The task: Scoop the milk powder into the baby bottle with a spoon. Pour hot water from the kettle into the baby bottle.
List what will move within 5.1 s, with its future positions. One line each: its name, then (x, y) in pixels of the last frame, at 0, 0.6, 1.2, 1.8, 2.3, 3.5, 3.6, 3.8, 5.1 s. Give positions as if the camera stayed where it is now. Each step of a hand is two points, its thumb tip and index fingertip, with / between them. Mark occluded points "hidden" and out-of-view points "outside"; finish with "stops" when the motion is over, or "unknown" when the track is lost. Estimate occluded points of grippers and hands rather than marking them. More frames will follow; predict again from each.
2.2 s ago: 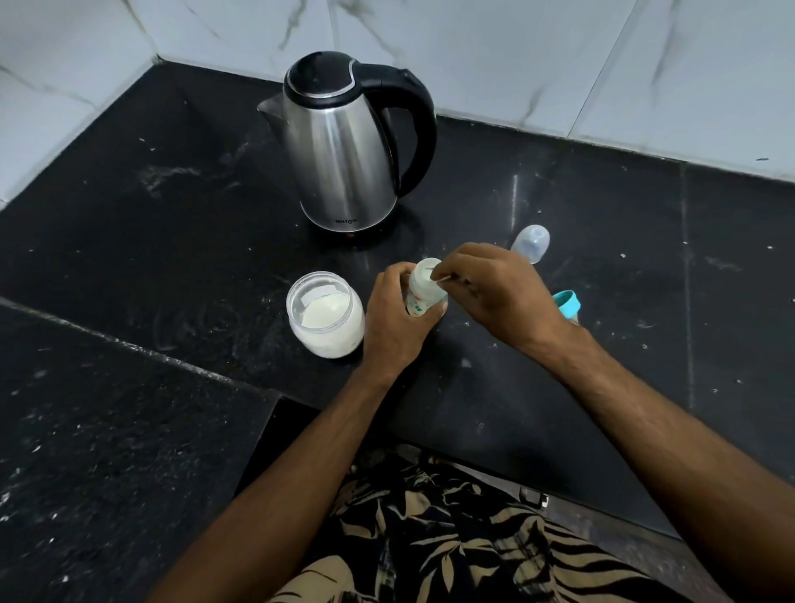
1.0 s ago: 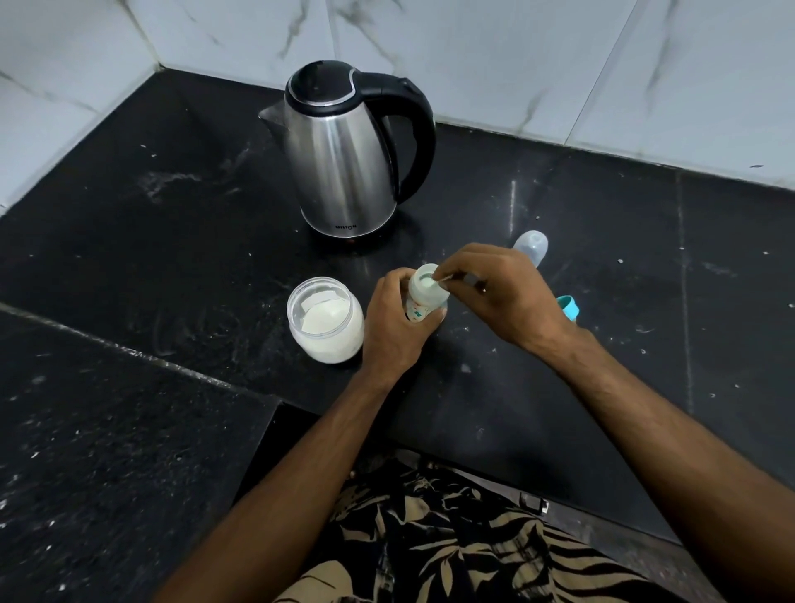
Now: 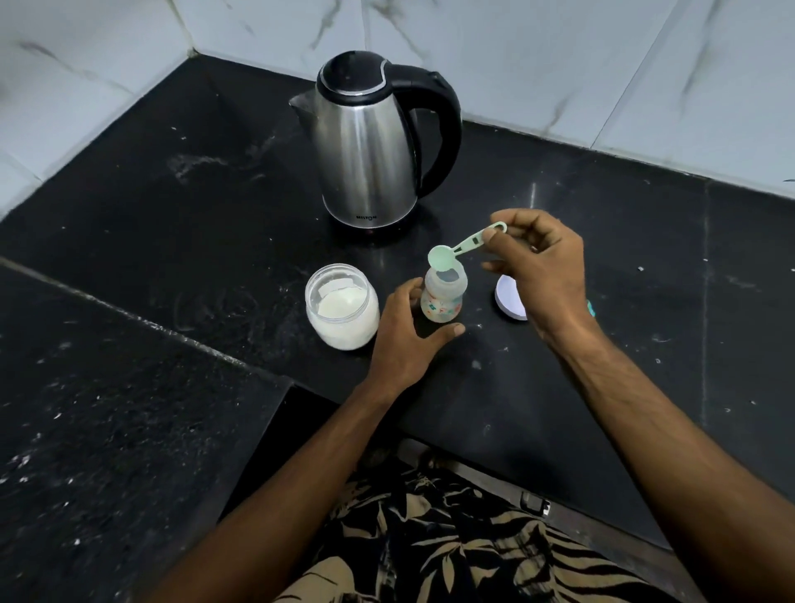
light green measuring scoop: (462, 246) (332, 291) (337, 307) (350, 308) stops
steel kettle with black handle: (365, 149) (365, 149) (365, 149) (365, 149) (365, 149) (365, 149) (365, 149) (365, 149) (411, 166)
small clear baby bottle: (443, 292) (443, 292) (443, 292) (443, 292) (443, 292) (459, 232) (456, 225) (456, 217) (466, 213)
left hand: (461, 327)/(422, 281) (444, 338)/(415, 305) (418, 325)/(410, 306) (449, 328)/(417, 301) (454, 318)/(426, 274) (462, 296)/(441, 259) (459, 292)/(435, 257) (457, 293)/(431, 253) (451, 289)/(426, 256)
right hand: (489, 233)/(492, 219) (348, 265)/(348, 260) (345, 291)/(346, 304) (357, 267)/(352, 276) (395, 257)/(396, 265) (449, 154)/(448, 157) (448, 148)/(447, 151) (452, 116)/(459, 123) (473, 67)/(491, 135)

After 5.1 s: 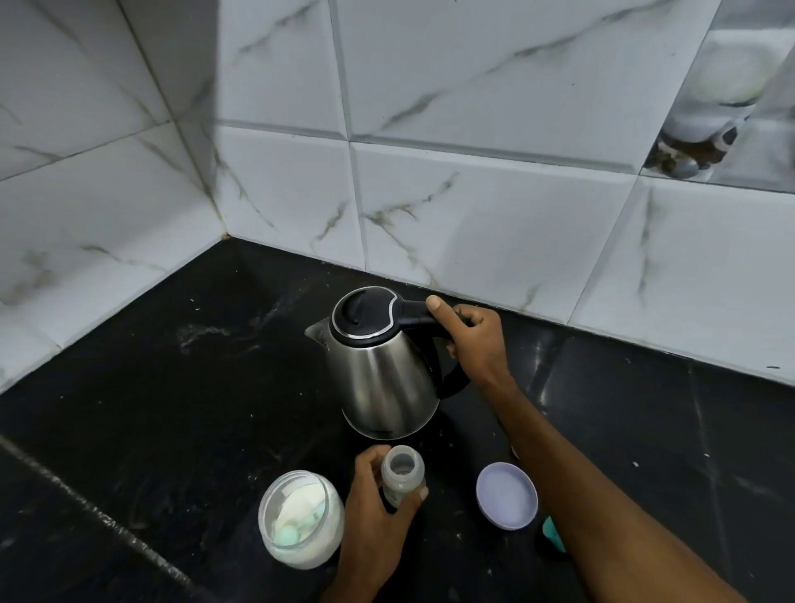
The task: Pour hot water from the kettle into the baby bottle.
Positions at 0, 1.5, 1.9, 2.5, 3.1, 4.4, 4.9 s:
steel kettle with black handle: (380, 370) (489, 411) (499, 418) (512, 420) (506, 420) (496, 416) (492, 412)
small clear baby bottle: (402, 476) (396, 506) (397, 507) (410, 508) (402, 509) (391, 515) (386, 516)
left hand: (424, 494)/(397, 455) (421, 485)/(401, 443) (421, 485)/(402, 440) stops
right hand: (430, 299)/(455, 343) (486, 306)/(545, 335) (472, 322)/(535, 344) (471, 330)/(537, 343) (452, 336)/(525, 337) (424, 346)/(496, 338) (415, 346)/(485, 335)

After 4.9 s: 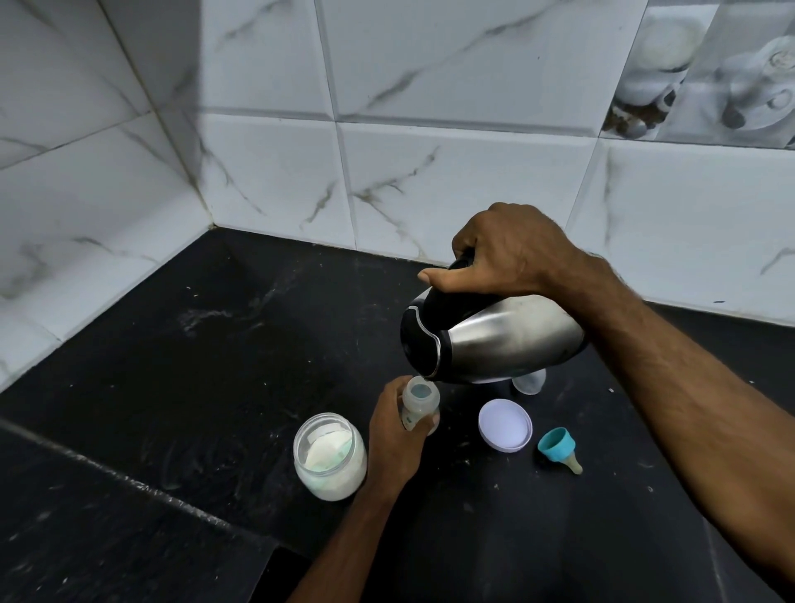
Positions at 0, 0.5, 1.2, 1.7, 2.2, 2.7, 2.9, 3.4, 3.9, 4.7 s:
right hand: (428, 275)/(482, 270) (416, 268)/(477, 262) (407, 269)/(470, 261) (405, 268)/(474, 257) (410, 267)/(476, 257) (414, 266)/(482, 258) (419, 267)/(485, 257) (419, 270)/(483, 260) (411, 269)/(483, 259) (411, 268)/(483, 258)

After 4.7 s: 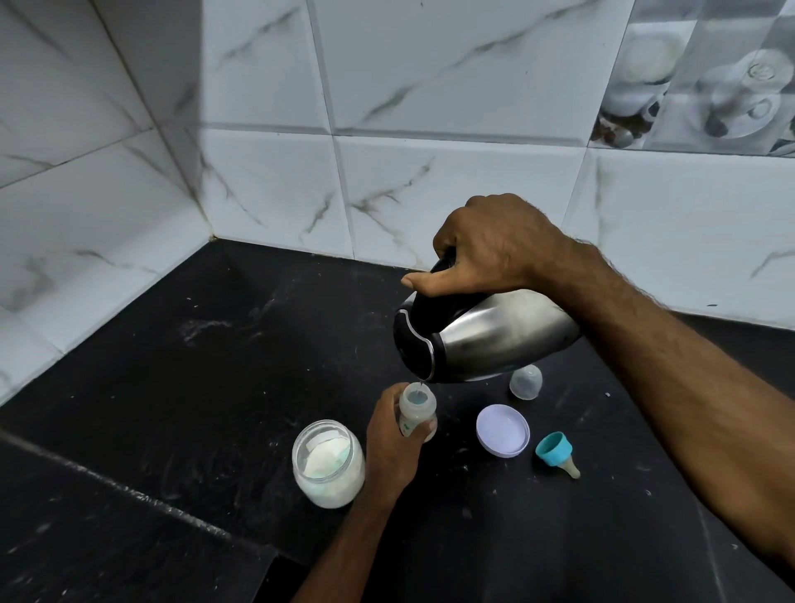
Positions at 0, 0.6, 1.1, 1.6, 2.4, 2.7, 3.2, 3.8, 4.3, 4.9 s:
right hand: (404, 276)/(475, 265) (401, 278)/(471, 266) (403, 275)/(470, 265) (404, 275)/(470, 265) (402, 275)/(470, 264) (401, 274)/(467, 263) (400, 275)/(466, 264) (399, 276)/(467, 265) (398, 277)/(466, 267) (421, 277)/(480, 271)

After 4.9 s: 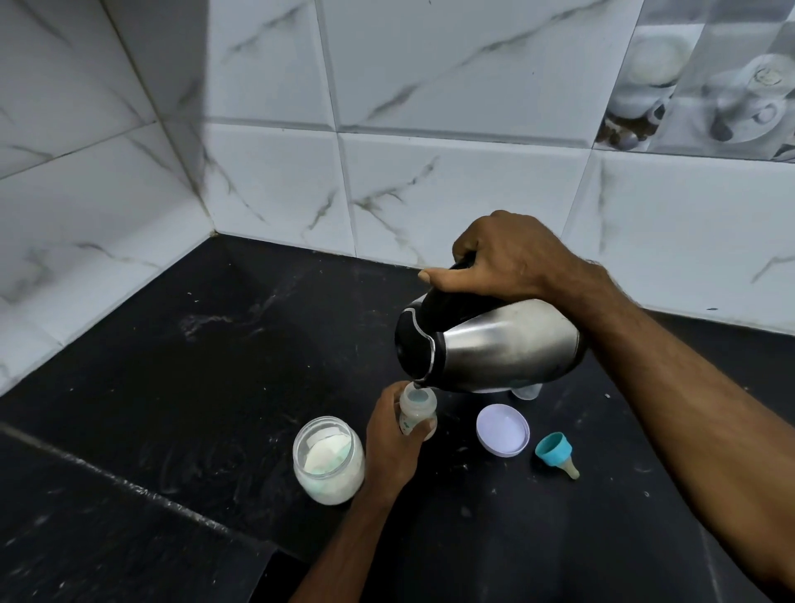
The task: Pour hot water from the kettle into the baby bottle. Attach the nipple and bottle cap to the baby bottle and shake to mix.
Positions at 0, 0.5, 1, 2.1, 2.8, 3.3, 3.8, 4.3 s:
steel kettle with black handle: (488, 338) (479, 331) (415, 316) (367, 334) stops
right hand: (426, 275)/(485, 270) (484, 219)/(540, 254) (460, 225)/(484, 276) (420, 258)/(428, 302) (423, 261)/(433, 308) (464, 306)/(460, 317) (526, 429)/(532, 409) (536, 461)/(541, 421)

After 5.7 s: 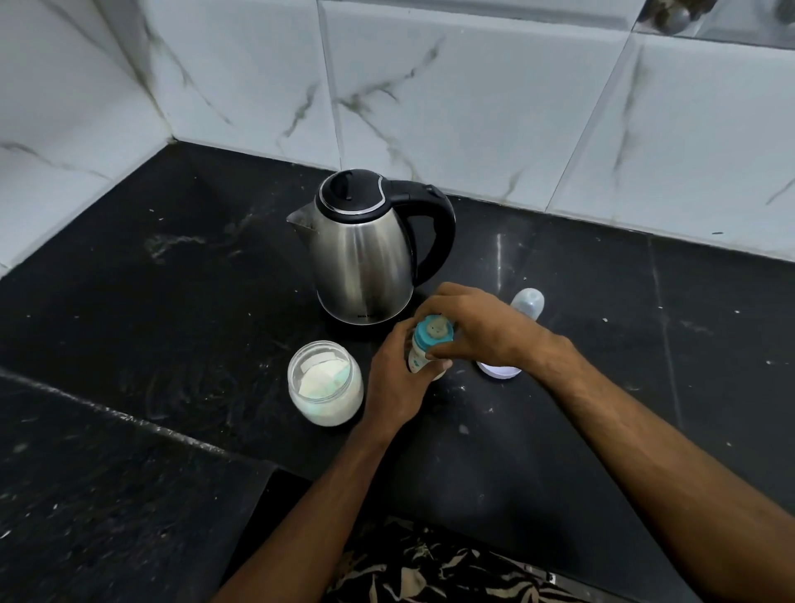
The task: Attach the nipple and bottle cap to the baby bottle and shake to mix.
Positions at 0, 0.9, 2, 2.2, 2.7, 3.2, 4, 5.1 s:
right hand: (429, 351)/(415, 319) (417, 346)/(438, 319) (421, 349)/(442, 325) (415, 351)/(448, 321) (438, 349)/(427, 294) (439, 345)/(432, 310) stops

